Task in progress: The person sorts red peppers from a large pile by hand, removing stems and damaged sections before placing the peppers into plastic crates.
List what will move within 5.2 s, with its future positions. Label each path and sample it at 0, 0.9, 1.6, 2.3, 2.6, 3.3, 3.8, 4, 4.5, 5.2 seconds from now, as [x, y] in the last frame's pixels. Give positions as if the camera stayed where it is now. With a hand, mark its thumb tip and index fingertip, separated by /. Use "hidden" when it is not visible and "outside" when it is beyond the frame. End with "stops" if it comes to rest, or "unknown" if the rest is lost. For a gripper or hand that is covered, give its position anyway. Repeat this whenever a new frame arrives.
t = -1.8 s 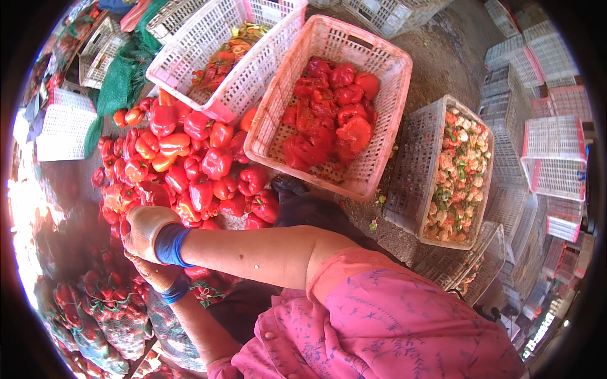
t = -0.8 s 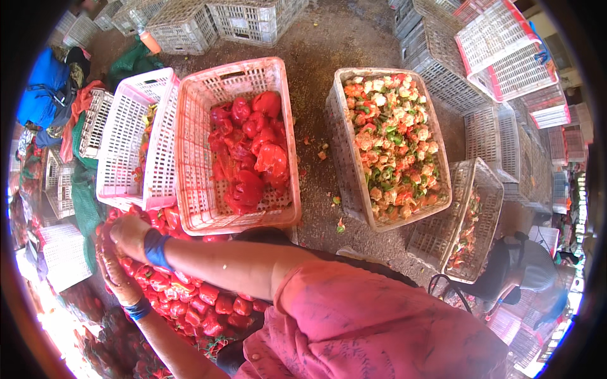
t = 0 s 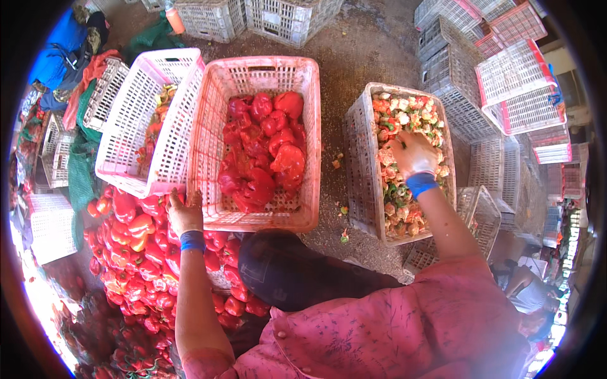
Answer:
pink plastic crate: [254, 144] [260, 155] [257, 146] [257, 144] [258, 146] [259, 147] [258, 149] [260, 149] [259, 150] [250, 155]
heap of cored red peppers: [262, 150] [257, 151] [260, 153] [258, 149] [266, 157] [255, 150] [252, 154] [247, 150] [251, 153] [243, 151]
left hand: [196, 194]/[175, 189] [201, 203]/[195, 206] [202, 206]/[194, 206] [202, 207]/[195, 205] [201, 207]/[195, 206] [202, 206]/[194, 205] [204, 203]/[198, 202] [204, 202]/[197, 201] [204, 201]/[197, 200] [207, 224]/[192, 221]
right hand: [392, 142]/[399, 138] [268, 134]/[278, 121] [257, 161]/[264, 159] [227, 152]/[229, 150] [280, 126]/[290, 126] [247, 188]/[241, 180] [259, 139]/[260, 133] [237, 187]/[232, 182] [256, 151]/[256, 144] [263, 192]/[242, 181]

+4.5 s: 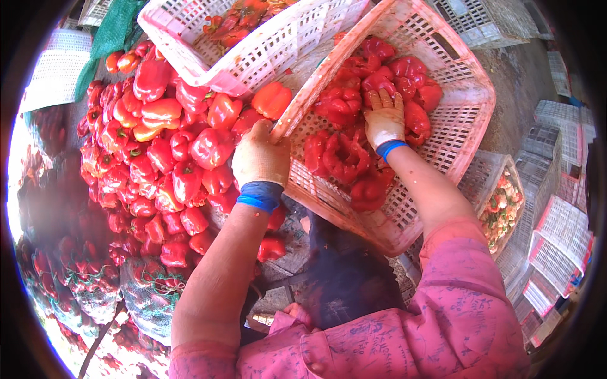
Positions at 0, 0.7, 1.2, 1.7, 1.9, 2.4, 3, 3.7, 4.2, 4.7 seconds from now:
red-orange bell pepper: hidden [153, 206] [160, 194] [133, 213] [103, 287] [112, 326] [100, 320] [109, 301] [114, 305] [109, 292]
pepper stem and core: hidden hidden hidden hidden [115, 244] [111, 264] [108, 285] [121, 266] [125, 265] [130, 254]
left hand: [280, 138]/[269, 129] [272, 175]/[250, 156] [183, 189]/[159, 186] [162, 202]/[146, 185] [141, 258]/[104, 244] [128, 294]/[123, 268] [109, 290]/[109, 264] [141, 273]/[133, 253] [148, 278]/[131, 256] [150, 290]/[114, 263]
right hand: [366, 115]/[368, 107] [337, 158]/[321, 130] [352, 150]/[344, 137] [208, 159]/[202, 113] [96, 229]/[108, 213] [117, 301]/[100, 264] [107, 309]/[96, 266] [102, 268]/[107, 258] [102, 260]/[109, 257] [107, 216]/[106, 219]

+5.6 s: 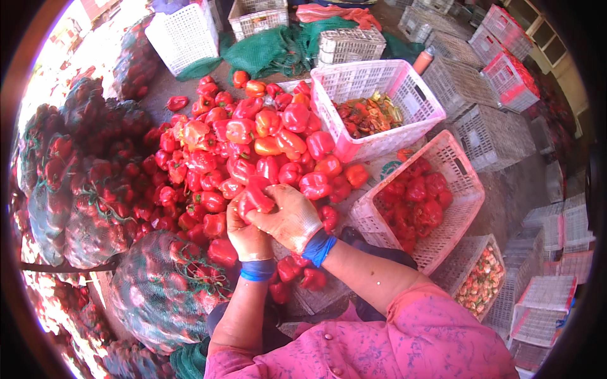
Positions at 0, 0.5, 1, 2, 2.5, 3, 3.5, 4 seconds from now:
red-orange bell pepper: [256, 199] [259, 193] [345, 166] hidden hidden hidden hidden hidden
pepper stem and core: [280, 212] [275, 222] [280, 234] [305, 196] [294, 210] [283, 216] [290, 233] [301, 216]
damaged red pepper: hidden hidden hidden hidden [222, 221] [215, 209] [260, 227] [267, 218]
pepper stem and core: hidden hidden hidden hidden hidden [209, 205] [259, 224] [268, 210]
left hand: [263, 204]/[247, 194] [259, 200]/[249, 185] [343, 174]/[335, 157] [220, 178]/[218, 175] [227, 227]/[214, 217] [204, 215]/[209, 192] [262, 236]/[254, 209] [253, 229]/[250, 204]
right hand: [252, 213]/[263, 201] [266, 231]/[263, 219] [278, 221]/[272, 229] [310, 181]/[304, 185] [301, 193]/[291, 198] [278, 193]/[269, 195] [270, 219]/[256, 208] [281, 192]/[278, 189]

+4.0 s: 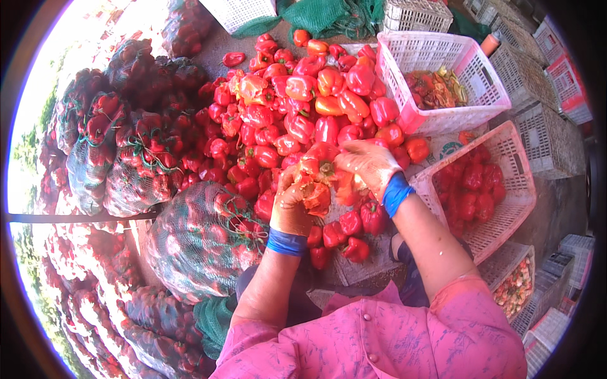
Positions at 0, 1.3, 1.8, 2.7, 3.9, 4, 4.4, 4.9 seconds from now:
pepper stem and core: [358, 182] hidden [462, 197] hidden hidden hidden hidden hidden
damaged red pepper: [322, 178] [324, 175] [411, 169] hidden hidden hidden hidden hidden
pepper stem and core: [325, 171] [330, 167] [451, 153] [517, 206] hidden hidden hidden hidden
soft split red pepper: hidden hidden hidden hidden [274, 181] [271, 181] [306, 155] [450, 163]
left hand: [306, 188]/[307, 162] [306, 162]/[327, 158] [416, 152]/[427, 155] [509, 199]/[503, 191] [276, 191]/[275, 191] [276, 190]/[276, 186] [281, 153]/[292, 153] [441, 163]/[444, 158]
right hand: [342, 153]/[338, 150] [337, 178]/[348, 175] [472, 178]/[469, 164] [522, 219]/[528, 207] [496, 197]/[497, 196] [492, 190]/[492, 188] [424, 160]/[427, 145] [456, 180]/[444, 174]

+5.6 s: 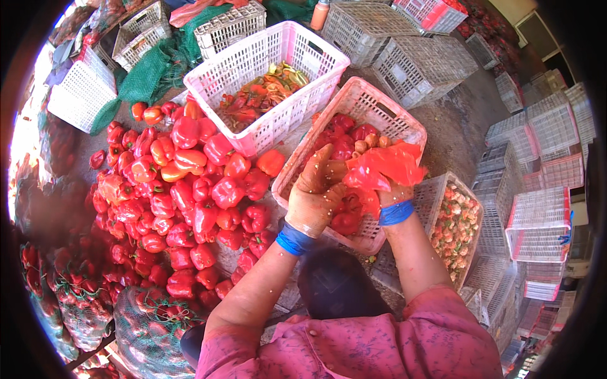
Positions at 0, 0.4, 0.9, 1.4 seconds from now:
soft split red pepper: [384, 169] [365, 176] hidden hidden
left hand: [345, 188]/[329, 144] [162, 203]/[161, 200] [177, 265]/[168, 261] [191, 256]/[177, 248]
right hand: [403, 144]/[388, 141] [377, 175]/[376, 167] [306, 162]/[296, 161] [274, 182]/[267, 181]

